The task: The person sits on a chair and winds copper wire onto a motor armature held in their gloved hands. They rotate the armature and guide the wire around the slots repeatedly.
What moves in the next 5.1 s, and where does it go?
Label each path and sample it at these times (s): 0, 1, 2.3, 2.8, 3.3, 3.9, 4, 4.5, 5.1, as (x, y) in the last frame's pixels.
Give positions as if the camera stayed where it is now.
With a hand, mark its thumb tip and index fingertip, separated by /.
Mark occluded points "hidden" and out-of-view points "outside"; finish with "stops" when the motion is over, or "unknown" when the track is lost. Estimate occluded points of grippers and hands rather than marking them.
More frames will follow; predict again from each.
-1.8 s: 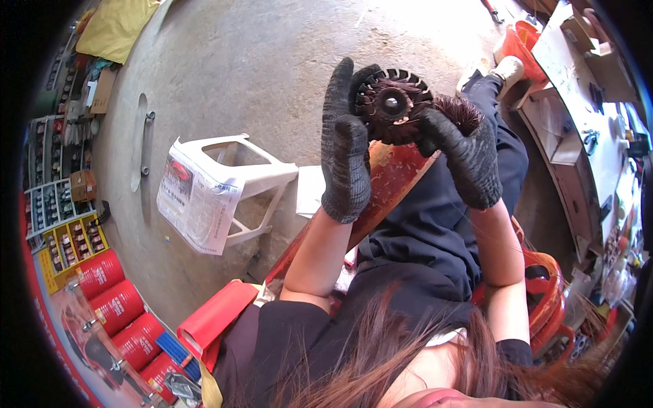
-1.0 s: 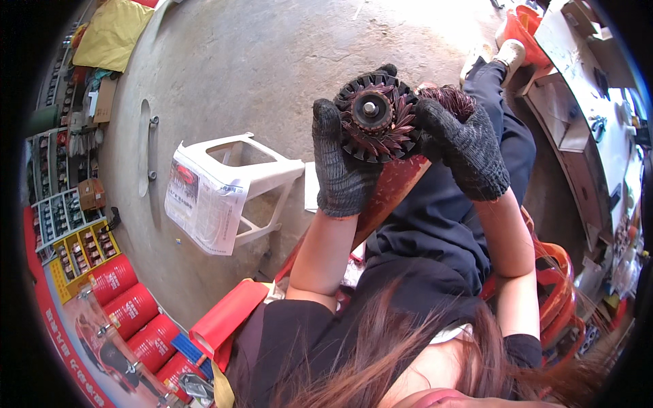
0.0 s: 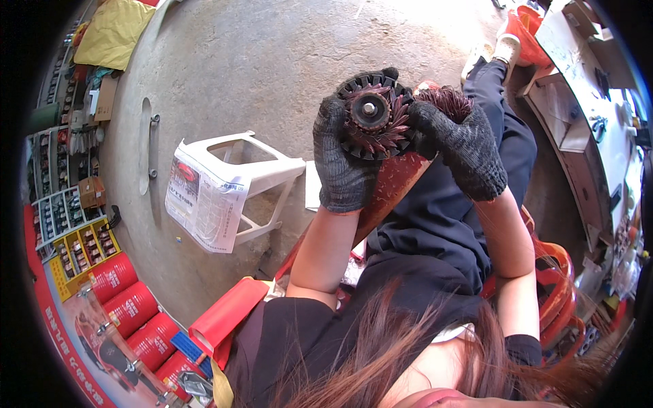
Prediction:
motor armature with copper windings: (373, 115) (377, 114) (382, 122) (380, 128) (378, 134) (375, 136) (375, 136) (371, 136) (366, 137)
coiled bundle of copper wire: (445, 105) (454, 105) (451, 110) (454, 112) (455, 116) (452, 116) (452, 116) (456, 119) (475, 119)
left hand: (319, 99)/(367, 76) (321, 95)/(371, 76) (311, 104)/(371, 79) (311, 111)/(373, 82) (299, 124)/(369, 86) (294, 125)/(366, 88) (294, 125)/(366, 87) (282, 128)/(359, 87) (277, 125)/(353, 87)
right hand: (413, 108)/(408, 116) (421, 105)/(412, 109) (421, 115)/(417, 112) (422, 121)/(416, 114) (420, 127)/(415, 120) (416, 128)/(413, 120) (416, 129)/(412, 120) (419, 130)/(415, 125) (434, 121)/(426, 118)

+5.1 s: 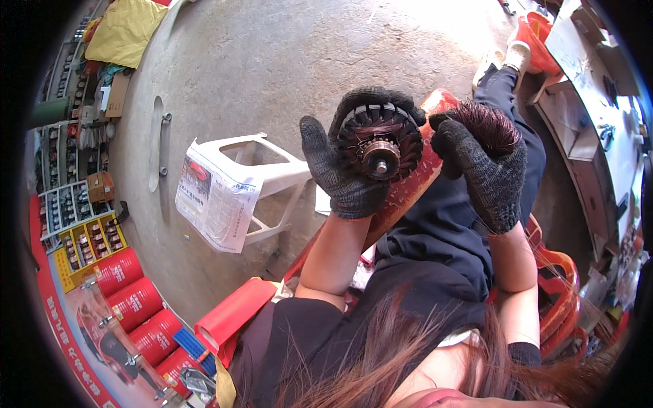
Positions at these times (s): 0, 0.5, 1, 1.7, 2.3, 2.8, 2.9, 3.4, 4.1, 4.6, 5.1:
motor armature with copper windings: (381, 143) (383, 145) (388, 139) (396, 137) (390, 146) (381, 156) (375, 155) (395, 131) (368, 117) (343, 125) (331, 127)
coiled bundle of copper wire: (486, 128) (485, 129) (471, 131) (463, 125) (476, 106) (487, 99) (486, 95) (477, 67) (480, 43) (495, 118) (498, 113)
left hand: (294, 128)/(369, 94) (293, 133)/(375, 96) (331, 149)/(385, 100) (378, 159)/(392, 103) (312, 127)/(383, 99) (296, 122)/(385, 97) (295, 116)/(378, 94) (334, 104)/(401, 92) (296, 114)/(374, 82) (282, 127)/(365, 78) (272, 128)/(360, 79)
right hand: (447, 129)/(438, 126) (452, 133)/(436, 134) (422, 156)/(429, 147) (425, 151)/(431, 145) (449, 113)/(442, 117) (467, 98)/(456, 115) (465, 93)/(452, 105) (450, 86)/(446, 74) (476, 74)/(462, 48) (471, 125)/(461, 136) (487, 95)/(457, 96)

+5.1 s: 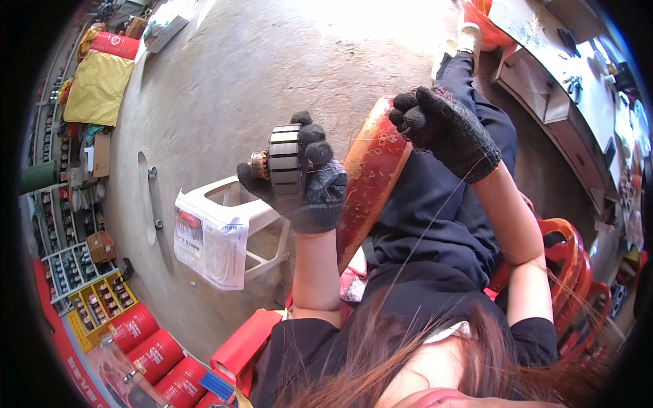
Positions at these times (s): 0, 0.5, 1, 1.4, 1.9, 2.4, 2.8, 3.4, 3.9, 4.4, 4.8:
motor armature with copper windings: (284, 161) (309, 160) (323, 162) (331, 159) (337, 156) (332, 151) (321, 152) (322, 151) (344, 163) (351, 161) (357, 173)
coiled bundle of copper wire: (441, 103) (428, 126) (430, 162) (434, 170) (434, 158) (425, 151) (422, 148) (433, 110) (411, 84) (441, 61) (430, 83)
left hand: (234, 173)/(299, 111) (244, 169)/(319, 113) (247, 165)/(333, 113) (256, 156)/(338, 117) (266, 147)/(343, 118) (264, 145)/(337, 115) (256, 149)/(325, 111) (256, 148)/(329, 109) (278, 151)/(362, 122) (279, 152)/(368, 124) (287, 158)/(371, 131)
right hand: (425, 89)/(398, 100) (418, 115)/(391, 136) (423, 166)/(413, 185) (435, 188)/(418, 199) (440, 191)/(416, 193) (426, 172)/(405, 179) (426, 129)/(394, 162) (432, 111)/(405, 123) (423, 74)/(399, 96) (478, 74)/(427, 49) (392, 112)/(371, 66)

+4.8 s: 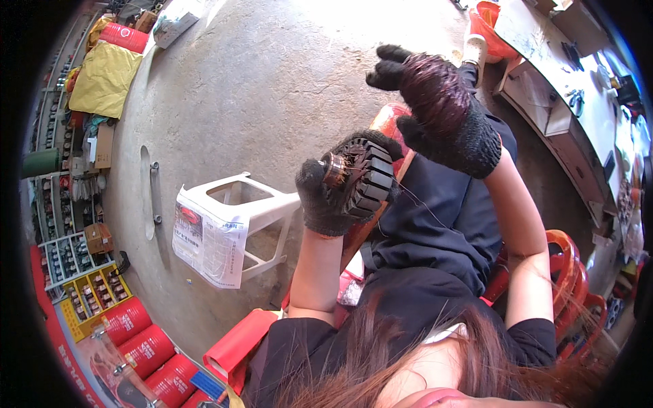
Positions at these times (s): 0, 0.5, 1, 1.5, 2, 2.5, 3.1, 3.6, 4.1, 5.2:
motor armature with copper windings: (360, 176) (359, 178) (351, 173) (332, 162) (349, 170) (357, 164) (367, 167) (378, 171) (394, 163) (352, 137)
coiled bundle of copper wire: (435, 93) (436, 119) (435, 145) (452, 142) (448, 159) (436, 176) (445, 167) (451, 191) (461, 141) (461, 137)
left hand: (294, 158)/(376, 137) (286, 162)/(381, 140) (273, 160)/(376, 134) (267, 157)/(346, 119) (296, 168)/(357, 125) (339, 160)/(367, 127) (353, 162)/(382, 131) (336, 139)/(400, 144) (383, 149)/(396, 127) (316, 136)/(337, 121)
right hand: (397, 119)/(379, 73) (416, 149)/(431, 135) (429, 176)/(415, 173) (446, 149)/(440, 171) (435, 176)/(432, 194) (427, 194)/(422, 206) (458, 170)/(452, 192) (477, 175)/(462, 179) (512, 125)/(513, 161) (538, 165)/(510, 154)

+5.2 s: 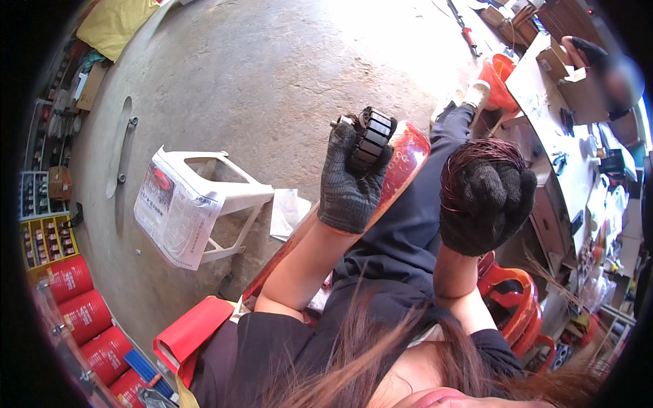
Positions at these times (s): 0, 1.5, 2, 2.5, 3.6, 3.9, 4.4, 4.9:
motor armature with copper windings: (369, 139) (404, 183) (413, 192) (410, 171) (401, 161) (405, 157) (410, 152) (411, 154)
coiled bundle of copper wire: (482, 163) (474, 183) (478, 213) (459, 213) (470, 194) (473, 169) (481, 154) (478, 161)
left hand: (335, 127)/(358, 120) (400, 216)/(408, 155) (406, 204)/(422, 168) (406, 174)/(411, 146) (401, 162)/(398, 134) (409, 166)/(401, 134) (415, 165)/(403, 133) (417, 172)/(406, 134)
right hand: (536, 199)/(521, 184) (453, 212)/(450, 204) (473, 239)/(459, 218) (484, 205)/(476, 189) (503, 180)/(504, 189) (515, 171)/(517, 180) (528, 169)/(510, 155) (511, 164)/(494, 136)

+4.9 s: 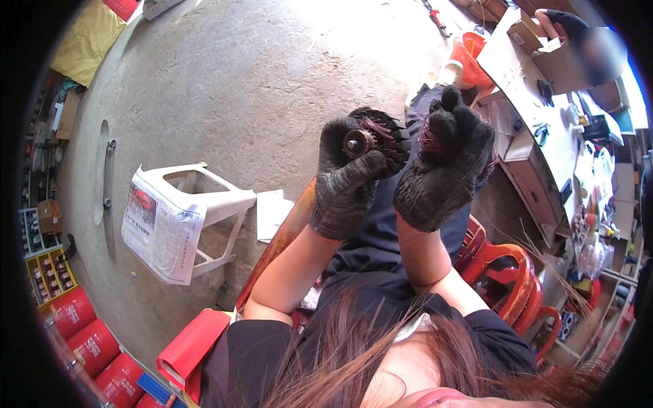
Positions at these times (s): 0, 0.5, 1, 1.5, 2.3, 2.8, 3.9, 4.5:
motor armature with copper windings: (377, 143) (374, 141) (377, 151) (391, 187) (375, 157) (332, 147) (338, 138) (320, 121)
coiled bundle of copper wire: (449, 141) (440, 134) (467, 117) (489, 110) (493, 108) (470, 213) (427, 145) (358, 60)
left hand: (385, 160)/(369, 123) (387, 160)/(363, 129) (373, 167)/(365, 130) (387, 201)/(389, 156) (389, 181)/(371, 136) (305, 134)/(328, 114) (307, 126)/(326, 109) (288, 117)/(303, 101)
right hand: (485, 139)/(462, 112) (457, 110)/(443, 92) (493, 107)/(483, 87) (470, 89)/(466, 76) (458, 133)/(458, 112) (484, 228)/(459, 204) (415, 176)/(423, 163) (399, 80)/(349, 56)

